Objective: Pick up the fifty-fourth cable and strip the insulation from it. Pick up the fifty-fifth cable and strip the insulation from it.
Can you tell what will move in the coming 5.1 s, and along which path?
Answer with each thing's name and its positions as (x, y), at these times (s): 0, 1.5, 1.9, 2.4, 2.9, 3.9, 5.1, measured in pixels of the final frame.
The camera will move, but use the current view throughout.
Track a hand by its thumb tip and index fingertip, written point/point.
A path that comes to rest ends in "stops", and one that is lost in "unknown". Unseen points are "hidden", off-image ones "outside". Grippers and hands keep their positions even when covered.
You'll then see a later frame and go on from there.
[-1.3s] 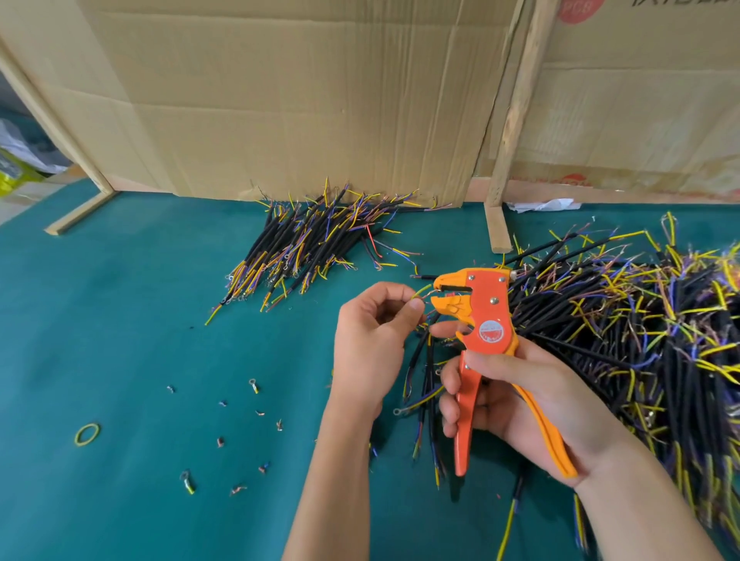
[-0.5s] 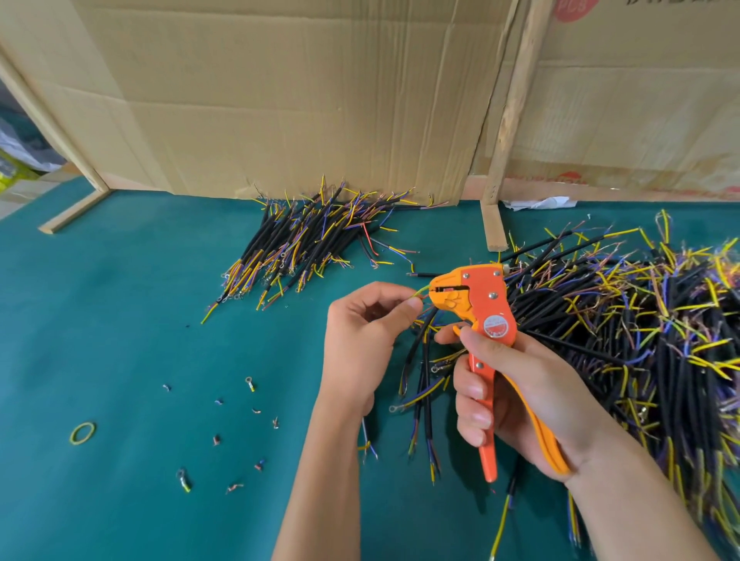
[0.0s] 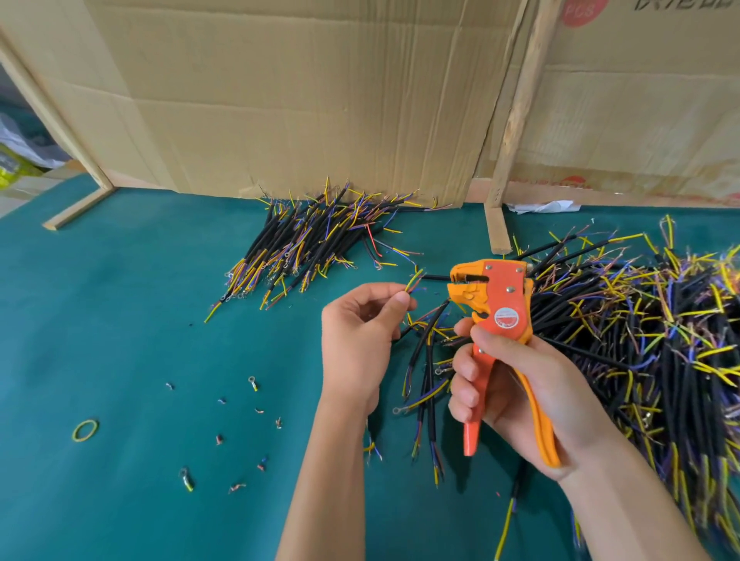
orange wire stripper: (502, 327) (481, 334) (482, 332) (507, 322) (513, 320) (467, 340) (479, 326)
short black cable with colored wires: hidden (311, 254) (331, 303) (387, 384) (388, 328) (371, 320) (355, 317)
left hand: (403, 297)/(409, 294) (303, 276)/(300, 274) (329, 321)/(324, 321) (371, 402)/(371, 390) (404, 324)/(414, 319) (389, 302)/(397, 304) (369, 295)/(379, 299)
right hand: (465, 335)/(447, 332) (442, 351)/(432, 334) (439, 356)/(428, 332) (474, 338)/(445, 306) (477, 332)/(456, 295) (438, 378)/(414, 330) (457, 363)/(427, 322)

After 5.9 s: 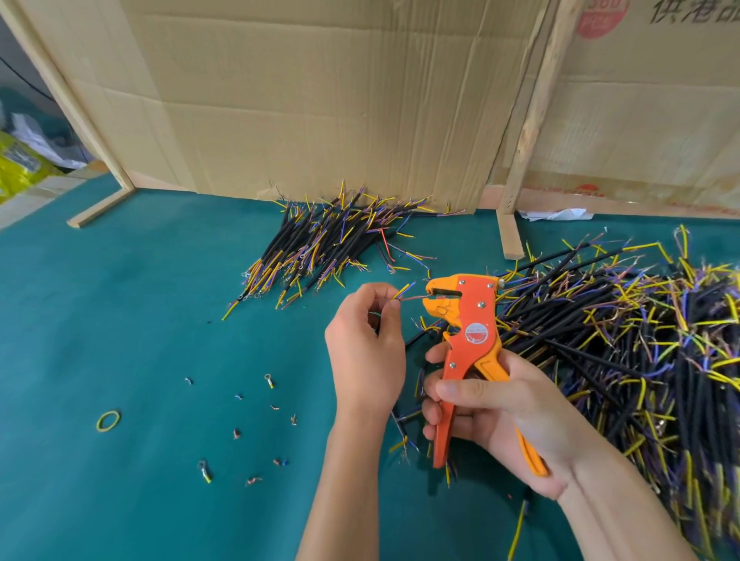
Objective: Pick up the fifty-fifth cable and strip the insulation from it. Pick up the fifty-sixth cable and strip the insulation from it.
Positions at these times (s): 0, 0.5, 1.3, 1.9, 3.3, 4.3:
orange wire stripper: (474, 342) (481, 342) (480, 342) (467, 345) (517, 325) (528, 318)
short black cable with colored wires: hidden hidden hidden hidden (320, 251) (435, 366)
left hand: (392, 299)/(400, 300) (395, 302)/(403, 303) (381, 303)/(390, 300) (389, 306)/(402, 300) (317, 281)/(320, 276) (383, 418)/(383, 409)
right hand: (432, 398)/(422, 362) (432, 388)/(437, 366) (446, 398)/(436, 367) (424, 396)/(422, 367) (473, 344)/(467, 328) (496, 336)/(459, 301)

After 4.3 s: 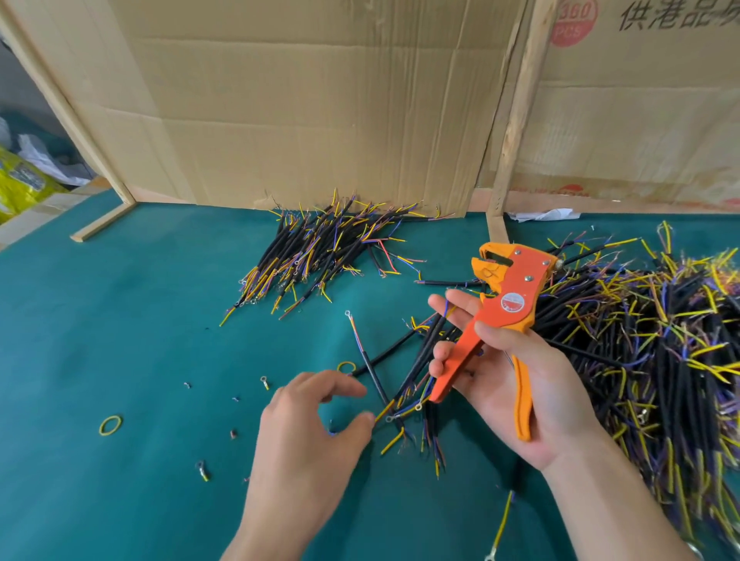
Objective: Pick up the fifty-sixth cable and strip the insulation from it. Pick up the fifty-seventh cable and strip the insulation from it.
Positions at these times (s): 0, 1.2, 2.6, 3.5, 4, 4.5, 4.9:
orange wire stripper: (508, 312) (468, 336) (461, 341) (499, 321) (492, 322) (519, 312) (503, 314)
short black cable with colored wires: (420, 361) (374, 320) (376, 317) (412, 357) (412, 357) (412, 357) hidden
short black cable with colored wires: hidden hidden hidden hidden (329, 275) (371, 326) (387, 340)
left hand: (373, 414)/(372, 404) (387, 304)/(402, 297) (391, 295)/(402, 308) (326, 281)/(331, 272) (319, 287)/(324, 281) (380, 336)/(381, 321) (411, 332)/(419, 329)
right hand: (476, 330)/(443, 300) (436, 371)/(411, 348) (430, 382)/(419, 365) (454, 336)/(454, 328) (448, 340)/(446, 330) (475, 328)/(456, 302) (470, 334)/(444, 304)

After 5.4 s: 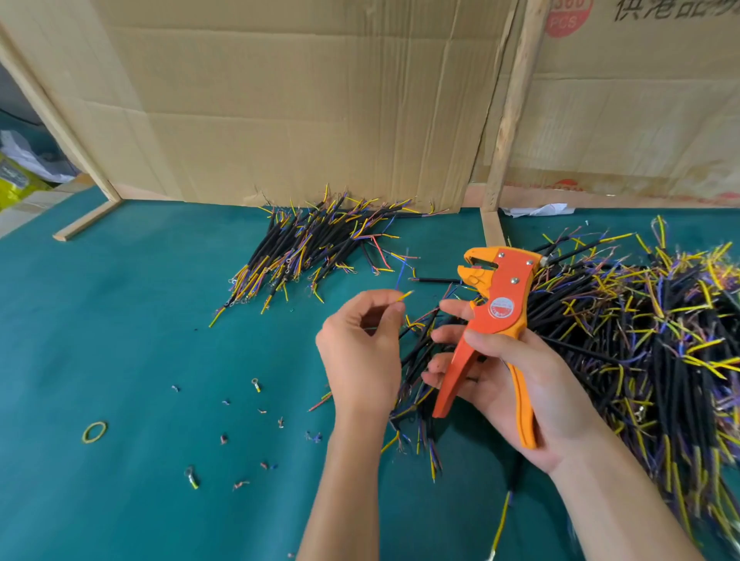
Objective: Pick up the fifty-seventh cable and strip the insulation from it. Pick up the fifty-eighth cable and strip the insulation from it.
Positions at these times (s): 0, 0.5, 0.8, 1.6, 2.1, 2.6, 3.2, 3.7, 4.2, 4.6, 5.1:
orange wire stripper: (498, 317) (471, 333) (461, 339) (465, 343) (466, 344) (467, 340) (506, 328) (506, 335) (536, 326) (539, 320) (513, 325)
short black cable with colored wires: (375, 322) (370, 322) (374, 322) (373, 325) (370, 326) (363, 324) (352, 328) (358, 326) (355, 324) hidden hidden
left hand: (395, 306)/(405, 303) (395, 301)/(396, 302) (399, 302)/(402, 306) (399, 310)/(404, 308) (396, 313)/(405, 310) (393, 311)/(394, 303) (385, 294)/(393, 299) (392, 304)/(400, 311) (389, 297)/(396, 304) (396, 278)/(409, 263) (313, 271)/(315, 266)
right hand: (464, 339)/(438, 308) (438, 358)/(414, 333) (428, 368)/(404, 344) (439, 373)/(408, 352) (441, 380)/(409, 355) (424, 349)/(429, 374) (485, 355)/(445, 343) (469, 377)/(478, 381) (501, 353)/(488, 342) (515, 347)/(482, 324) (478, 353)/(453, 332)

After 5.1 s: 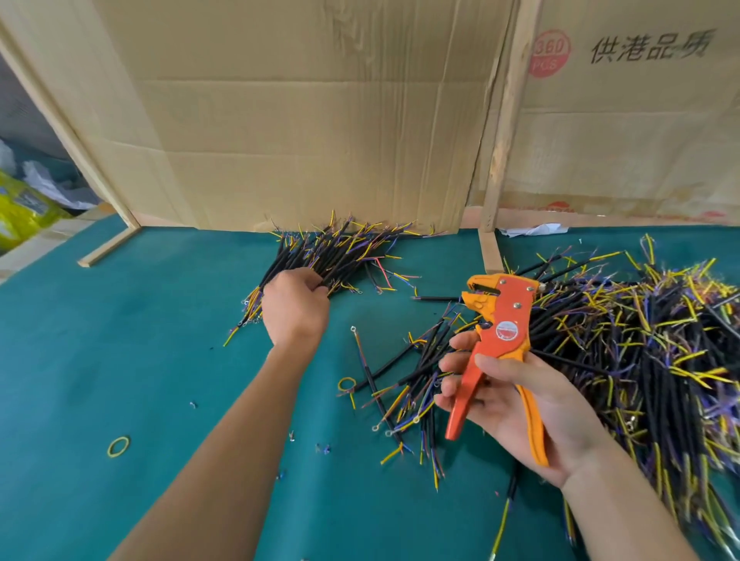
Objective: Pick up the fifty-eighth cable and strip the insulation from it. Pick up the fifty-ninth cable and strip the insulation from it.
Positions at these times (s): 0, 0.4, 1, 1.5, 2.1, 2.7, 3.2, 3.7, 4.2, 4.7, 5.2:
orange wire stripper: (504, 340) (509, 336) (510, 332) (486, 343) (469, 360) (489, 344) (473, 358) (491, 345) (524, 336) (510, 339) (503, 339)
short black cable with colored wires: (324, 281) (374, 389) (407, 344) (386, 340) (372, 339) (365, 339) (369, 337) (389, 336) hidden hidden hidden
short black cable with red wire: (354, 268) (354, 268) (354, 268) (354, 268) (354, 268) (354, 268) (354, 268) (354, 268) (350, 266) (347, 265) (353, 219)
left hand: (320, 292)/(322, 287) (380, 401)/(384, 390) (429, 332)/(437, 334) (417, 329)/(419, 326) (400, 326)/(407, 321) (387, 317)/(398, 315) (383, 315)/(396, 316) (407, 321)/(418, 319) (378, 288)/(388, 267) (357, 278)/(351, 268) (364, 212)/(367, 211)
right hand: (473, 367)/(450, 348) (476, 359)/(444, 332) (480, 357)/(449, 319) (456, 369)/(434, 326) (440, 402)/(421, 382) (451, 366)/(446, 361) (445, 401)/(424, 380) (459, 351)/(464, 370) (493, 347)/(479, 333) (469, 359)/(460, 340) (465, 361)/(452, 342)

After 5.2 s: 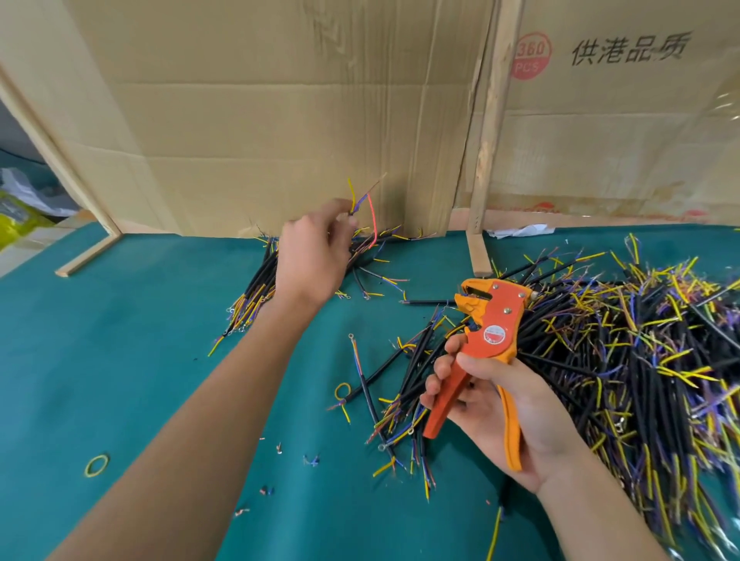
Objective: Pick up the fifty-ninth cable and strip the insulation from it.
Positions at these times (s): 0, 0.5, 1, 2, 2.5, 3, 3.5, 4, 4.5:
orange wire stripper: (490, 345) (475, 352) (472, 346) (458, 359) (454, 364) (470, 354) (448, 368) (469, 355) (519, 338)
short black cable with red wire: (338, 224) (368, 349) (380, 357) (355, 350) (366, 352) (351, 348) (372, 351) (394, 344) (417, 378)
left hand: (349, 217)/(353, 216) (382, 335)/(391, 333) (398, 341)/(404, 348) (371, 329)/(376, 330) (379, 332)/(388, 329) (363, 330)/(370, 332) (387, 333)/(395, 343) (398, 345)/(399, 335) (401, 316)/(415, 320)
right hand: (453, 369)/(440, 348) (437, 376)/(418, 357) (435, 372)/(418, 330) (434, 383)/(401, 366) (420, 366)/(406, 387) (437, 369)/(409, 360) (418, 390)/(393, 385) (434, 352)/(413, 367) (485, 338)/(462, 326)

